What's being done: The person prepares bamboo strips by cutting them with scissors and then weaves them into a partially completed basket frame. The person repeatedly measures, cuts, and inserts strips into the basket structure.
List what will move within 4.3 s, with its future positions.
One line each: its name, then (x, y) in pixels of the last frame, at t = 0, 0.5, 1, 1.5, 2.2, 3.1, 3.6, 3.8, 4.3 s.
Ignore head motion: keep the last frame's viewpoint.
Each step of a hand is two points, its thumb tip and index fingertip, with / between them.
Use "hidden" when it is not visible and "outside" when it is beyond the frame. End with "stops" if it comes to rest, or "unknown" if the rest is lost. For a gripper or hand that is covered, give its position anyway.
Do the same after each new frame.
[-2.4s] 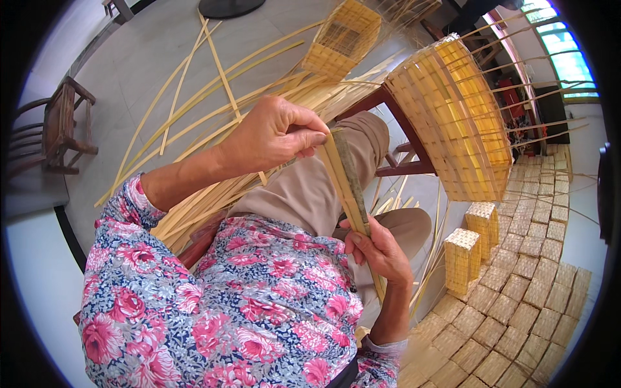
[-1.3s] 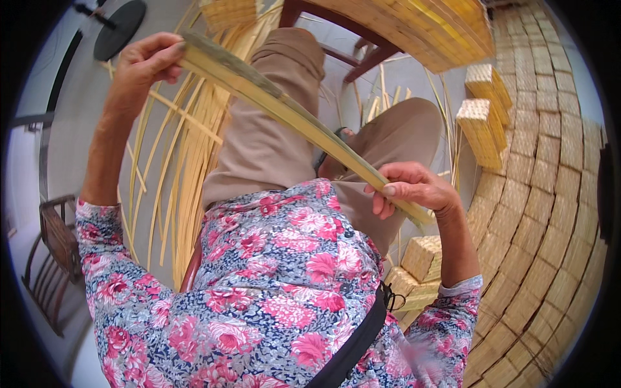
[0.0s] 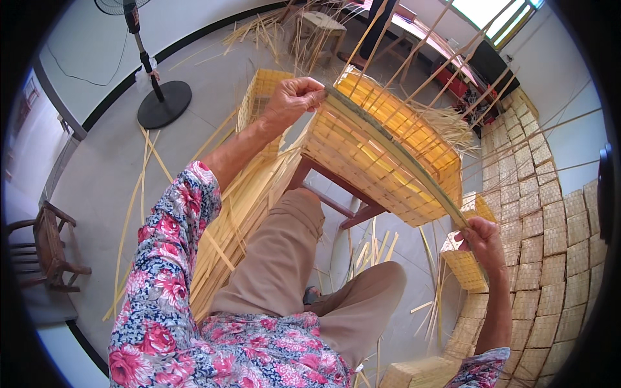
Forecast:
bundle of long green and yellow bamboo strips: (406, 155) (403, 153) (402, 157) (401, 175) (395, 152) (397, 154) (389, 174) (370, 192) (336, 199)
left hand: (325, 92)/(327, 96) (323, 90)/(326, 91) (321, 87)/(324, 89) (306, 88)/(313, 91) (278, 83)/(287, 79) (267, 78)/(277, 72) (272, 80)/(280, 77) (275, 79)/(278, 64) (371, 249)/(376, 242)
right hand: (465, 229)/(461, 231) (465, 223)/(461, 221) (461, 224)/(458, 223) (451, 234)/(446, 238) (461, 208)/(458, 204) (460, 209)/(456, 206) (440, 235)/(444, 223) (411, 246)/(414, 239) (383, 258)/(383, 245)

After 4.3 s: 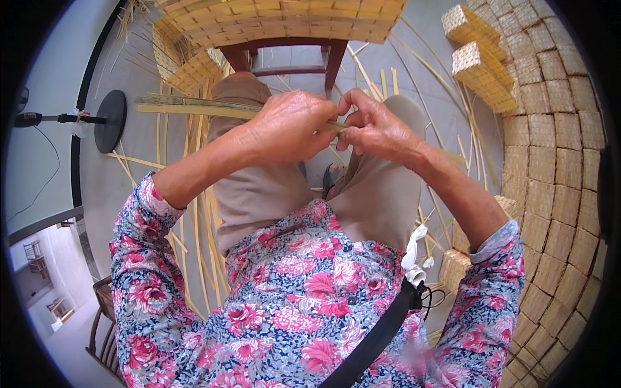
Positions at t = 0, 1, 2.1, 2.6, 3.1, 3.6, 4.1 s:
bundle of long green and yellow bamboo strips: (247, 112) (335, 90) (330, 95) (328, 94) (298, 109) (280, 132) (284, 144)
scissors with green and orange handles: hidden (413, 214) (364, 217) (403, 203) (389, 194) (319, 179) (314, 181)
left hand: (321, 134)/(325, 121) (291, 105)/(292, 115) (275, 118)/(271, 131) (278, 115)/(277, 128) (284, 119)/(289, 128) (277, 140)/(276, 149) (282, 151)/(281, 159)
right hand: (345, 135)/(341, 118) (450, 146)/(446, 146) (370, 228)/(372, 229) (405, 207)/(403, 208) (380, 211)/(370, 199) (296, 201)/(302, 187) (291, 205)/(304, 196)

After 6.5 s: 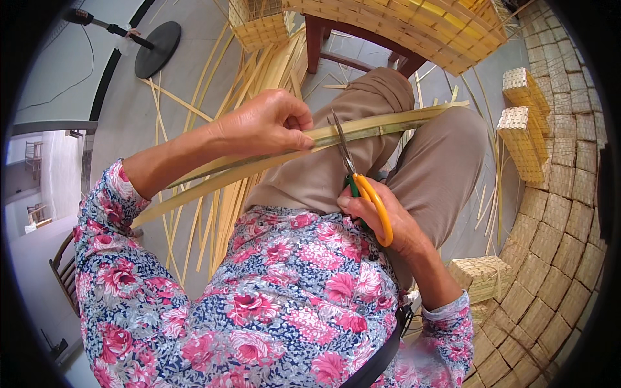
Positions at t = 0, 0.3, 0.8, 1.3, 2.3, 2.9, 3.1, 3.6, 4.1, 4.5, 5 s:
bundle of long green and yellow bamboo strips: (315, 139) (313, 136) (306, 138) (302, 144) (295, 156) (277, 166) (223, 152) (225, 157) (282, 156) (291, 159) (291, 165)
scissors with green and orange handles: (355, 178) (354, 176) (355, 175) (355, 179) (359, 186) (382, 185) (385, 170) (386, 180) (371, 176) (371, 174) (371, 184)
left hand: (310, 148)/(301, 140) (310, 140)/(302, 136) (310, 131)/(300, 129) (310, 133)/(299, 141) (314, 142)/(305, 149) (320, 145)/(322, 149) (329, 143)/(335, 139) (326, 134)/(328, 135) (322, 138)/(314, 153) (322, 143)/(315, 153) (327, 146)/(318, 159)
right hand: (343, 199)/(348, 204) (343, 197)/(349, 202) (344, 197)/(349, 202) (344, 202)/(354, 201) (356, 211)/(361, 210) (370, 210)/(371, 209) (378, 196)/(377, 196) (370, 191)/(371, 192) (358, 194)/(365, 195) (352, 183)/(357, 200) (361, 194)/(371, 201)

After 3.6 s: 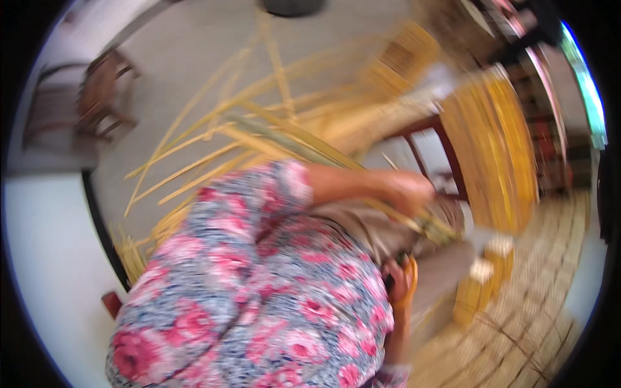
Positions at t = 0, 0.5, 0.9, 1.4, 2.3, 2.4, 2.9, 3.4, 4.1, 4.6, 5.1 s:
bundle of long green and yellow bamboo strips: (315, 153) (379, 203) (383, 210) (383, 215) (386, 217) (386, 217) (385, 222) (384, 224) (379, 225) (378, 223) (363, 216)
scissors with green and orange handles: (408, 260) (409, 252) (418, 253) (410, 258) (414, 257) (412, 256) (407, 261) (412, 261) (415, 262) (408, 261) (403, 264)
left hand: (406, 210)/(402, 209) (410, 214)/(396, 218) (409, 217)/(396, 218) (411, 222)/(397, 224) (407, 223)/(395, 224) (409, 225)/(397, 225) (409, 229)/(398, 230) (410, 234)/(398, 231) (408, 238)/(396, 237) (407, 234)/(395, 231) (398, 232)/(387, 231)
right hand: (394, 261)/(391, 260) (390, 258)/(389, 260) (401, 252)/(387, 262) (395, 261)/(393, 268) (401, 256)/(388, 268) (396, 257)/(388, 268) (390, 262)/(388, 272) (394, 264)/(391, 274) (397, 263)/(389, 275) (390, 266)/(390, 274) (385, 271)/(388, 281)

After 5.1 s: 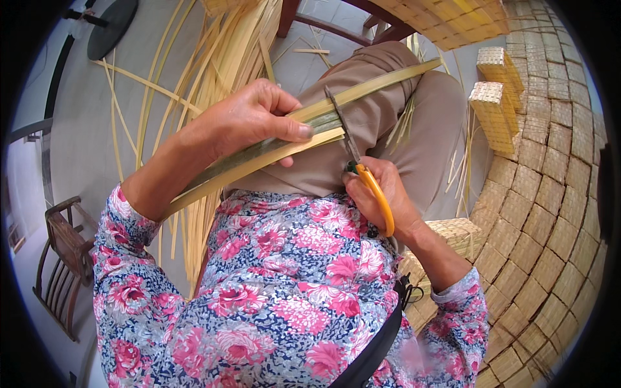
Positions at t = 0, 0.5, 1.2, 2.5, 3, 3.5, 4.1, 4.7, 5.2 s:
bundle of long green and yellow bamboo strips: (254, 157) (247, 160) (210, 157) (228, 156) (243, 107) (546, 30) hidden (576, 86) (582, 100)
short bamboo strip offcuts: (403, 121) (403, 121) (403, 121) (398, 133) (426, 82) hidden hidden hidden hidden
left hand: (312, 137)/(304, 143) (304, 140)/(295, 145) (255, 130)/(255, 134) (269, 127)/(267, 136) (306, 70)/(305, 75) unknown
right hand: (350, 182)/(364, 190) (337, 181)/(359, 190) (390, 183)/(404, 171) (409, 129)/(403, 122) (423, 91)/(420, 80) unknown

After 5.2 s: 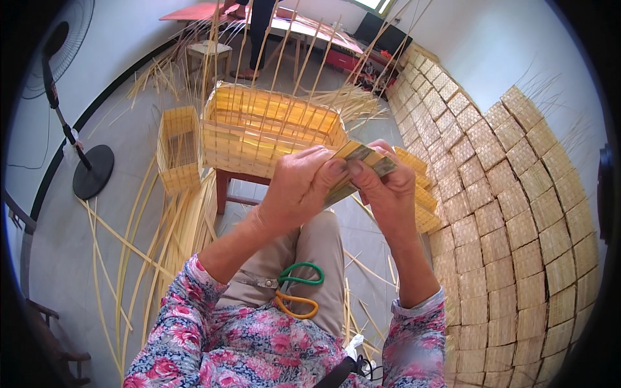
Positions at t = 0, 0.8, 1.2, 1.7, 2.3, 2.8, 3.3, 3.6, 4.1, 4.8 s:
bundle of long green and yellow bamboo strips: (344, 182) (341, 198) (387, 175) (327, 222) (288, 236) (295, 240) (367, 132) (358, 107) (327, 101) (378, 115)
large unfinished woven bamboo basket: (272, 128) (272, 128) (272, 128) (272, 128) (272, 128) (272, 128) (272, 128) (267, 127) (252, 127) (283, 116)
left hand: (340, 162)/(337, 169) (358, 183)/(356, 169) (342, 169)/(346, 201) (353, 215)/(362, 221) (313, 230)/(322, 232) (272, 270)/(280, 271) (310, 176)/(315, 175) (307, 152)/(315, 151) (304, 148)/(312, 145) (301, 176)/(305, 178)
right hand: (351, 166)/(346, 160) (361, 169)/(360, 162) (427, 149)/(427, 146) (289, 273)/(294, 267) (340, 267)/(341, 251) (336, 213)/(321, 199) (341, 133)/(326, 126) (328, 112)/(315, 107) (308, 91)/(299, 88) (328, 133)/(318, 127)

